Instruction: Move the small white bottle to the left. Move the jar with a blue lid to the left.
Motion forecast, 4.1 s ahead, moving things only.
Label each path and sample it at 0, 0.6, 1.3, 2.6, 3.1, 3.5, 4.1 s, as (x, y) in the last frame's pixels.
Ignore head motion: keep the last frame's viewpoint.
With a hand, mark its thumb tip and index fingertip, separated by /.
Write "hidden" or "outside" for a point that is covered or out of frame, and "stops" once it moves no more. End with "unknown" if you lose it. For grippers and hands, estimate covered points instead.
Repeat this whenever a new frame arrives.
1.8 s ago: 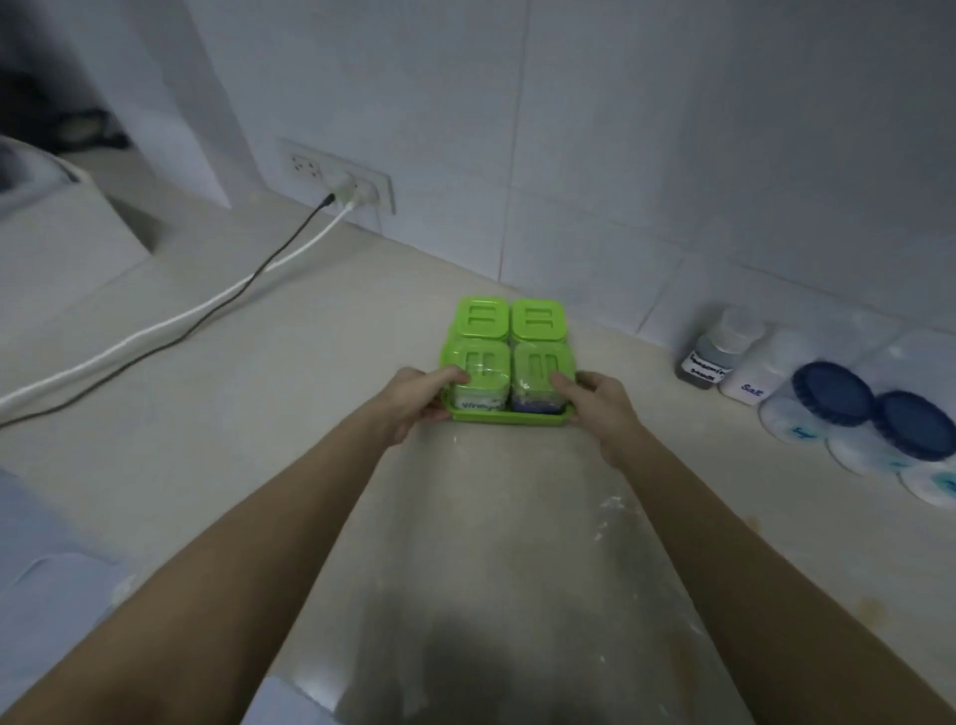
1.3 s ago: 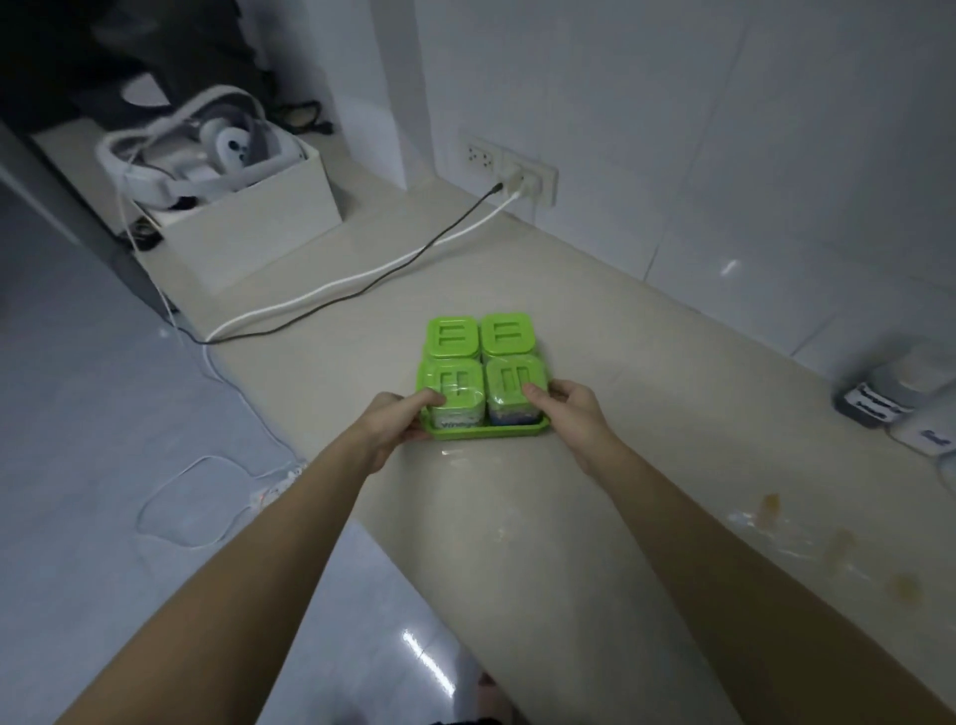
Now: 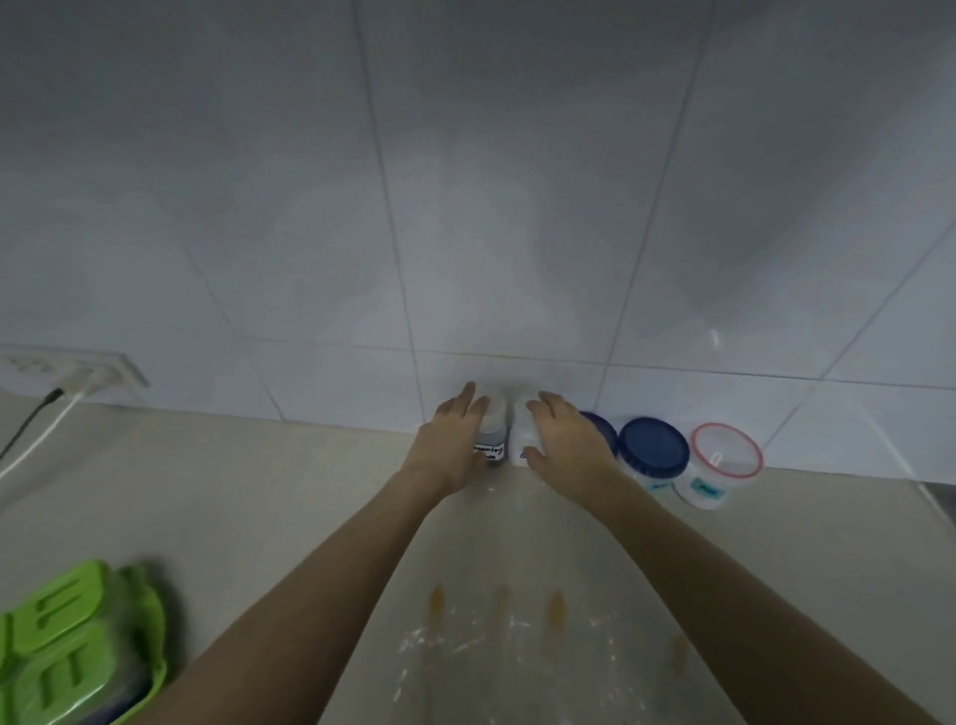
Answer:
small bottle with dark label: (491, 431) (464, 452) (179, 553) (162, 538) stops
small white salt bottle: (524, 431) (513, 448) (278, 510) (226, 507) stops
jar with blue lid: (600, 435) (600, 435) (600, 435) (600, 435) (575, 452) (577, 456) (330, 555)
jar with blue lid: (651, 454) (651, 454) (651, 454) (651, 454) (641, 458) (637, 463) (420, 530)
left hand: (481, 454)/(483, 394) (456, 454)/(458, 412) (149, 559)/(150, 500) (352, 486)/(337, 461) (584, 480)/(564, 428) (612, 462)/(592, 431) (335, 584)/(307, 526)
right hand: (530, 446)/(532, 399) (511, 450)/(511, 412) (257, 521)/(255, 462) (499, 493)/(506, 451) (641, 467)/(649, 420) (632, 472)/(642, 417) (404, 572)/(394, 502)

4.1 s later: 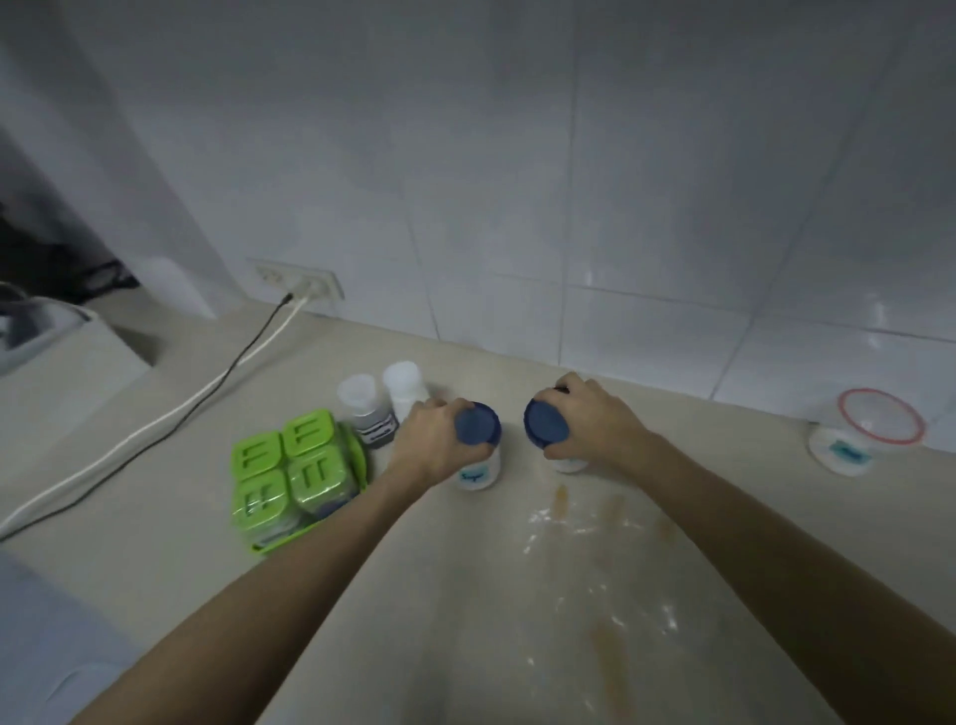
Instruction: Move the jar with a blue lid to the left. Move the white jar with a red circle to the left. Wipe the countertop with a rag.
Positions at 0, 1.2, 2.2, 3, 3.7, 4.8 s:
jar with blue lid: (476, 442) (389, 441) hidden (382, 444) stops
jar with blue lid: (554, 432) (444, 430) stops
white jar with red rim: (865, 431) (865, 431) (834, 434) (589, 476) (452, 476) (438, 488)
left hand: (496, 447)/(473, 406) (393, 442)/(383, 419) (767, 498)/(747, 474) (510, 554)/(500, 534) (371, 586)/(368, 563) outside
right hand: (545, 454)/(539, 402) (436, 435)/(458, 396) (830, 430)/(900, 391) (579, 512)/(605, 445) (406, 521)/(431, 484) outside

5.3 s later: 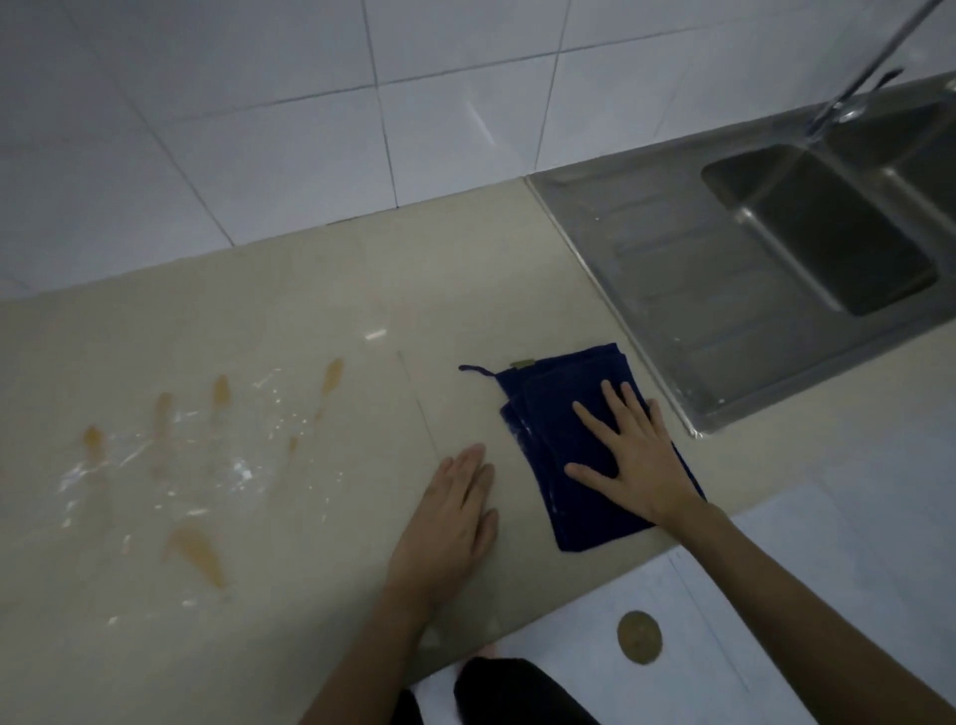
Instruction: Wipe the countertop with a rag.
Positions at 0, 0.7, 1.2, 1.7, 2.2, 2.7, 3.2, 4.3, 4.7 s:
dark blue rag: (595, 445) (558, 477) (334, 512) (403, 504) (347, 480) (231, 533) (238, 503) (421, 400) (352, 448)
left hand: (494, 510)/(487, 469) (401, 541)/(402, 491) (151, 680)/(130, 623) outside outside outside outside (141, 585)/(120, 541) (187, 533)/(160, 486)
right hand: (571, 462)/(579, 400) (483, 496)/(497, 429) (194, 569)/(202, 504) (235, 560)/(252, 512) (191, 548)/(178, 500) (28, 613)/(2, 580) (30, 590)/(7, 550) (287, 434)/(318, 390) (267, 473)/(261, 428)

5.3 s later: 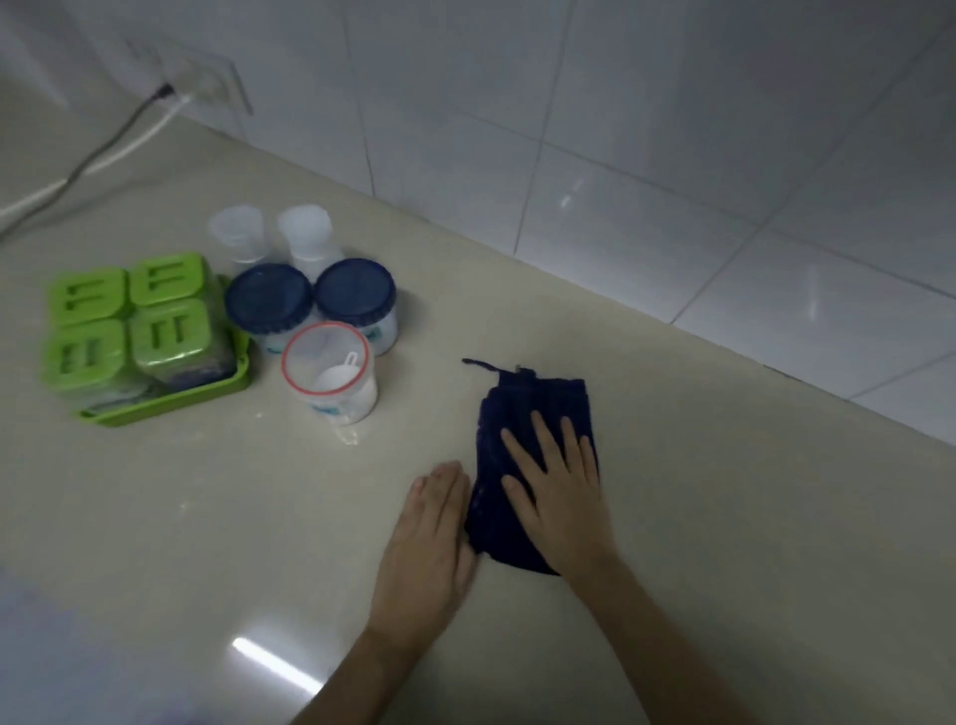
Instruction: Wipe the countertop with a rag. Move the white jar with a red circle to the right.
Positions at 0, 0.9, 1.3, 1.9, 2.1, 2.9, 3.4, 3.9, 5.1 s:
dark blue rag: (533, 466) (655, 493) (498, 476) (443, 482) (507, 518) (629, 604) (561, 604) (647, 684) outside
left hand: (466, 537)/(465, 486) (402, 531)/(402, 473) (387, 535)/(386, 472) (328, 563)/(341, 494) (322, 563)/(334, 496) (365, 576)/(378, 515) (473, 653)/(473, 571) outside/(609, 650) (518, 684)/(522, 613)
right hand: (506, 472)/(509, 428) (613, 483)/(620, 453) (432, 476)/(438, 433) (351, 486)/(365, 438) (449, 531)/(453, 482) (594, 646)/(603, 591) (548, 679)/(563, 611) outside/(672, 703) outside/(705, 718)

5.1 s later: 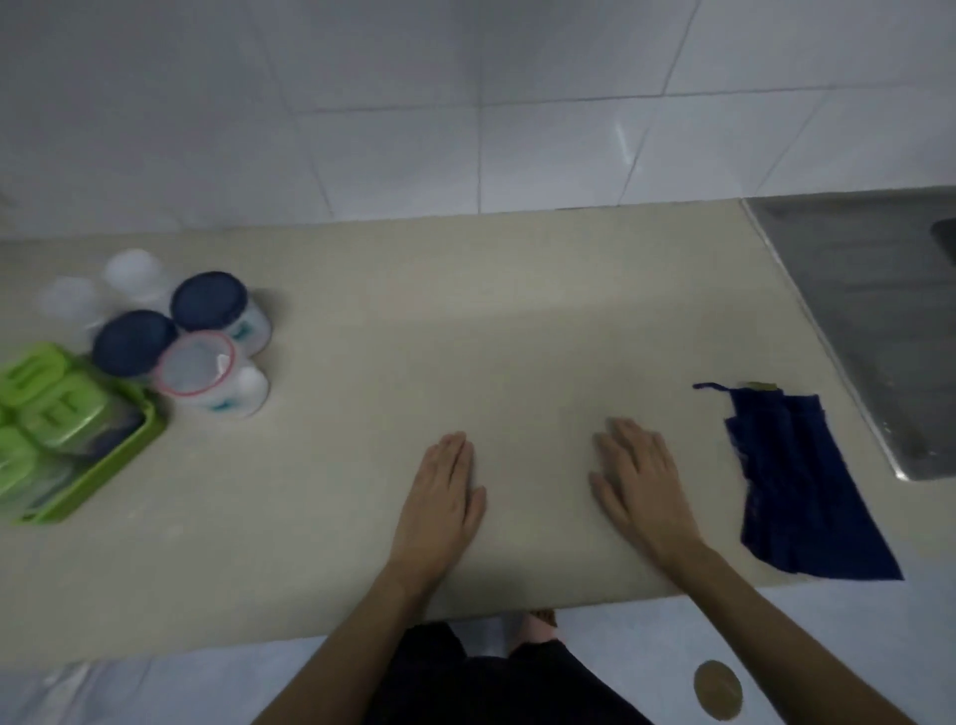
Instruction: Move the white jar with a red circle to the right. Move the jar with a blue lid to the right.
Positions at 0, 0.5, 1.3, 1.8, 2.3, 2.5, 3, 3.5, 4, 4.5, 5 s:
jar with blue lid: (136, 348) (136, 348) (136, 348) (136, 348) (136, 348) (136, 348) (136, 348) (156, 347) (357, 302) (481, 238) (482, 200)
jar with blue lid: (220, 311) (220, 311) (220, 311) (220, 311) (220, 311) (220, 311) (220, 311) (223, 316) (427, 266) (531, 225) (527, 206)
white jar with red rim: (211, 375) (211, 375) (438, 302) (593, 212) (586, 205) (588, 197) stops
left hand: (479, 490)/(464, 452) (262, 479)/(239, 449) (401, 408)/(384, 376) (531, 313)/(516, 295) (533, 313)/(520, 294) (506, 342)/(492, 319) (176, 375)/(128, 334) (168, 355)/(114, 335) (370, 312)/(341, 276) (495, 248)/(469, 214) (502, 207)/(470, 178)
right hand: (600, 469)/(604, 440) (240, 437)/(234, 369) (415, 326)/(422, 282) (581, 221)/(596, 186) (577, 217)/(590, 181) (577, 222)/(580, 183) (281, 308)/(268, 261) (218, 338)/(203, 295) (420, 281)/(418, 234) (535, 231)/(545, 195) (532, 212)/(535, 175)

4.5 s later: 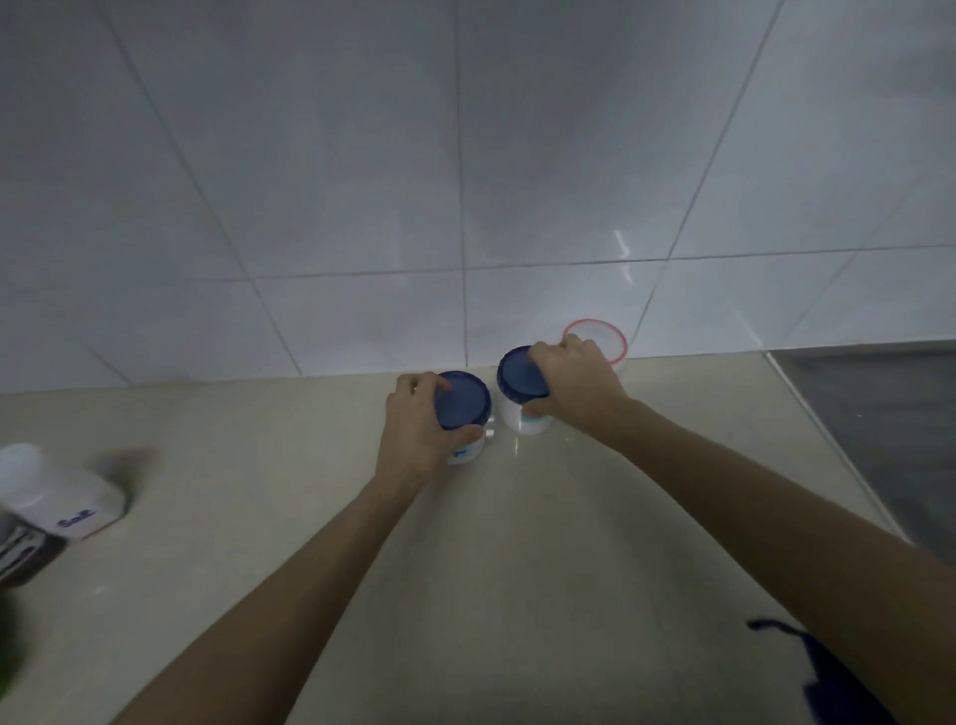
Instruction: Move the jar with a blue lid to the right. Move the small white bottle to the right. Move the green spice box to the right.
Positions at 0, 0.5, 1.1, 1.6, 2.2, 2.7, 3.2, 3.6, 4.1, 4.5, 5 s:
green spice box tray: outside outside outside outside outside outside outside outside outside outside (130, 548)
small bottle with dark label: (21, 550) (21, 550) (21, 550) (45, 531) (73, 509) (321, 414) (370, 365) (376, 356) stops
small white salt bottle: (60, 492) (60, 492) (60, 492) (60, 492) (139, 471) (390, 384) (422, 357) (434, 358) stops
jar with blue lid: (463, 414) (466, 364) (456, 362) stops
jar with blue lid: (524, 389) (520, 363) (538, 355) stops
left hand: (479, 429)/(448, 387) (490, 373)/(453, 340) (406, 455)/(380, 429) outside (14, 505)/(17, 460) (287, 407)/(297, 359) (350, 349)/(354, 319) (304, 388)/(302, 348) outside outside (3, 632)/outside
right hand: (528, 407)/(540, 363) (525, 378)/(528, 336) (455, 447)/(462, 414) (62, 513)/(48, 459) (75, 478)/(75, 422) (348, 386)/(352, 339) (395, 353)/(395, 306) (388, 382)/(388, 346) outside/(12, 605) outside (136, 571)/(157, 542)

